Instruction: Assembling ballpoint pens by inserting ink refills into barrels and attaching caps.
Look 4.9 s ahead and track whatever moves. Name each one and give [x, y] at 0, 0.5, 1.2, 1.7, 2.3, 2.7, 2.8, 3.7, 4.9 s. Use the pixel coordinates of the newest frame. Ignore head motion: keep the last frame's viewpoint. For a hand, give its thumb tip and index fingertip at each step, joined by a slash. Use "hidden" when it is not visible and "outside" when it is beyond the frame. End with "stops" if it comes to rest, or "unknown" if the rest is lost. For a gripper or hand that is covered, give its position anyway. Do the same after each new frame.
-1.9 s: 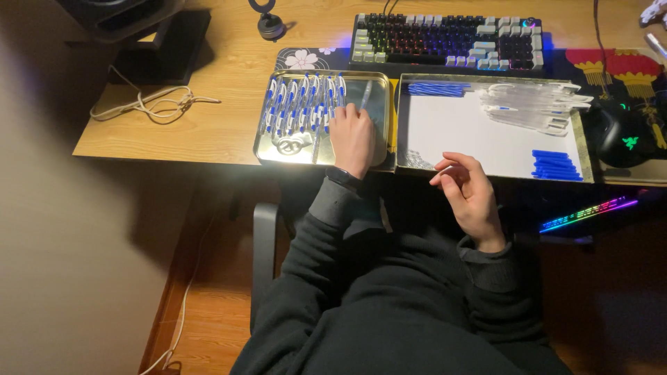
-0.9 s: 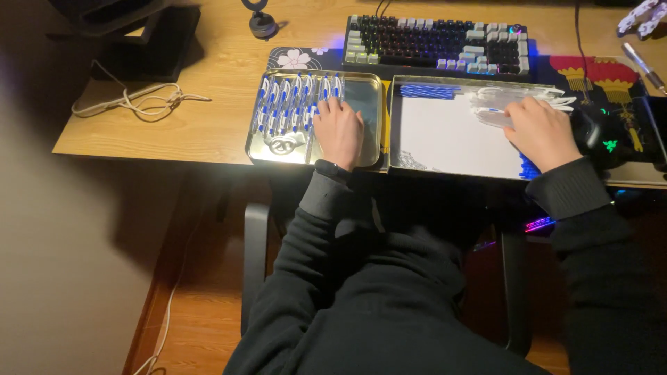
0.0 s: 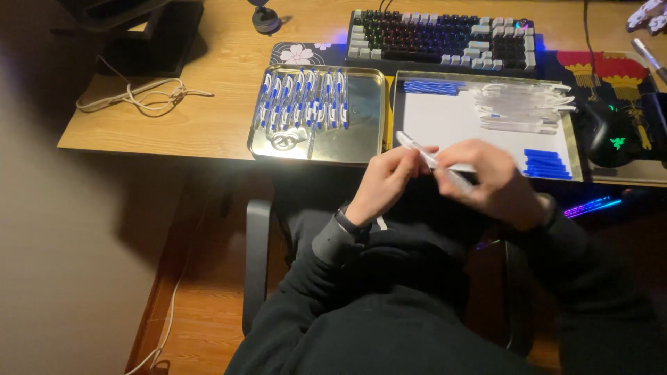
clear pen barrel with white clip: [434, 164] [366, 166] [407, 204] [407, 204] [404, 199] [391, 183] stops
left hand: [420, 151]/[423, 177] [374, 171]/[381, 174] [414, 209]/[413, 213] [412, 209]/[411, 213] [410, 207]/[414, 189] [399, 192]/[403, 175] [393, 188]/[397, 171] [392, 182]/[396, 168] [396, 186]/[399, 172]
right hand: [430, 183]/[434, 163] [427, 132]/[423, 129] [411, 142]/[403, 139] [399, 135]/[405, 135] [416, 129]/[423, 126] [420, 148]/[410, 137] [414, 158]/[407, 150] [426, 127]/[430, 106] [432, 119]/[442, 115]

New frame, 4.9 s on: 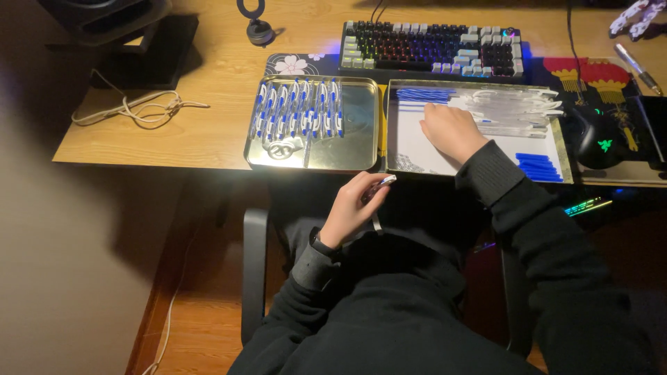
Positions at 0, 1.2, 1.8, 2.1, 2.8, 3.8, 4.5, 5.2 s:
clear pen barrel with white clip: [382, 183] [378, 191] [374, 191] [371, 192] [372, 189] [379, 194] stops
thin blue ink refill: [413, 111] [431, 142] [420, 159] [417, 161] [395, 177] hidden hidden hidden
blue pen cap: hidden hidden hidden hidden hidden [527, 154] [412, 185] [407, 187]
left hand: [388, 190]/[391, 176] [391, 192]/[386, 188] [391, 189]/[394, 179] [390, 189]/[392, 178] [387, 187]/[389, 172] [393, 193]/[398, 183] [400, 200]/[402, 192] [399, 197]/[401, 188]
right hand: [422, 123]/[432, 119] [425, 141]/[421, 140] [422, 157]/[443, 128] [420, 157]/[438, 134] [406, 171]/[401, 159] [524, 151]/[523, 154] [422, 181]/[423, 172] [417, 182]/[418, 177]

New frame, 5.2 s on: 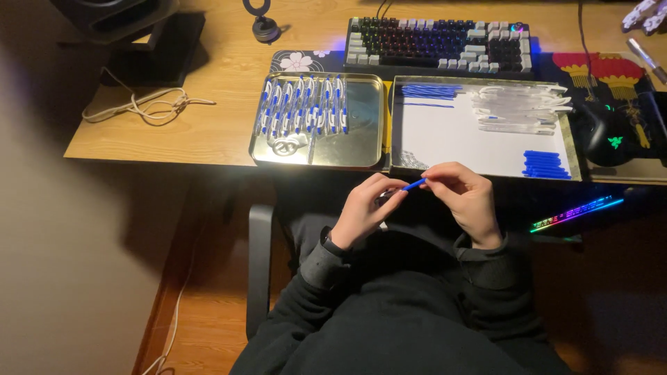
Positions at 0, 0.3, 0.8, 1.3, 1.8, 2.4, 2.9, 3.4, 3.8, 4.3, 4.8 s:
clear pen barrel with white clip: [388, 195] [385, 194] [390, 196] [400, 195] [397, 195] [395, 197] [401, 195] [400, 195] [401, 196] [403, 191] [406, 194]
right hand: [425, 180]/[426, 174] [421, 185]/[420, 177] [412, 193]/[410, 187] [411, 195]/[411, 191] [409, 194]/[407, 191] [409, 197]/[408, 193] [420, 187]/[408, 189] [418, 187]/[409, 189] [418, 189]/[409, 190] [427, 175]/[413, 180] [426, 179]/[409, 186]

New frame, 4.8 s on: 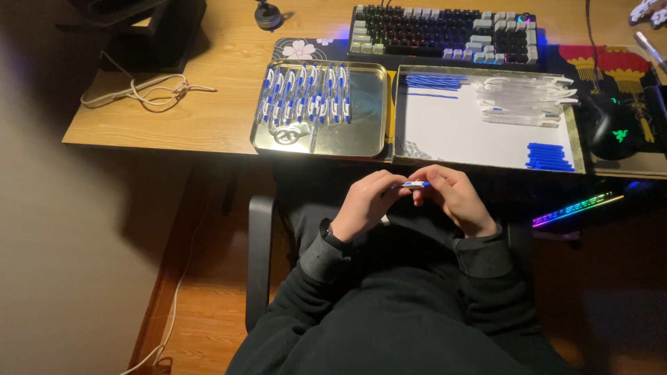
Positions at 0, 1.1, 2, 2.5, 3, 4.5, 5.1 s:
clear pen barrel with white clip: [409, 185] [416, 183] [416, 195] [412, 185] [343, 124] hidden [356, 81]
blue pen cap: [425, 184] [429, 178] [435, 193] [431, 183] [355, 115] hidden hidden
left hand: [408, 190]/[409, 183] [409, 187]/[416, 180] [413, 198]/[420, 189] [403, 188]/[412, 180] [337, 137]/[339, 127] [349, 84]/[350, 85] [409, 116]/[409, 86]
right hand: [429, 171]/[411, 178] [434, 164]/[422, 171] [447, 181]/[424, 192] [449, 184]/[425, 172] [426, 180]/[419, 180] [457, 168]/[444, 177] [515, 113]/[508, 114]

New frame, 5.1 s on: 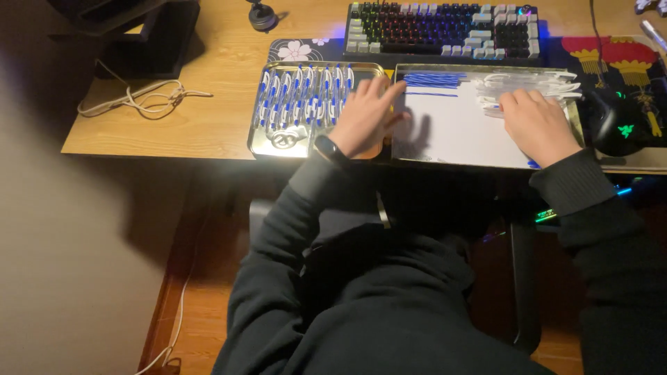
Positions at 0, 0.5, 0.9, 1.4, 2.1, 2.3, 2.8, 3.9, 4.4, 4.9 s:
clear pen barrel with white clip: hidden hidden [441, 151] [394, 161] [381, 166] [375, 167] [382, 176] [392, 176] stops
small metal spring: hidden hidden hidden hidden hidden hidden [417, 142] [400, 163] hidden hidden
left hand: [405, 116]/[404, 86] [418, 143]/[417, 112] [424, 166]/[431, 149] [383, 176]/[384, 156] [377, 171]/[380, 158] [375, 170]/[379, 159] [389, 185]/[384, 184] [394, 182]/[400, 168] stops
right hand: [515, 111]/[508, 111] [511, 110]/[505, 109] [452, 158]/[452, 143] [413, 157]/[410, 145] [403, 138]/[401, 133] [404, 138]/[402, 132] [418, 141]/[421, 138] [408, 167]/[400, 163] [400, 171]/[392, 163] [418, 121]/[424, 97]

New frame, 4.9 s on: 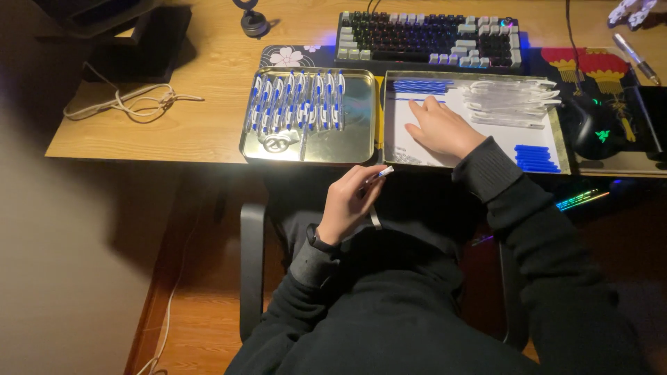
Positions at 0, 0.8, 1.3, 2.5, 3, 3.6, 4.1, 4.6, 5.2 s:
clear pen barrel with white clip: [379, 175] [381, 177] [379, 178] [370, 181] [367, 183] [365, 178] [367, 179] [369, 180] [371, 185]
thin blue ink refill: [420, 100] [412, 109] [425, 126] [420, 136] [406, 148] [397, 160] hidden hidden hidden
right hand: [406, 126]/[411, 103] [416, 122]/[424, 119] [436, 132]/[447, 136] [417, 138]/[434, 92] [403, 148]/[420, 119] [399, 158]/[399, 155] [513, 136]/[516, 144] [519, 149]/[522, 149] [517, 141]/[520, 142]

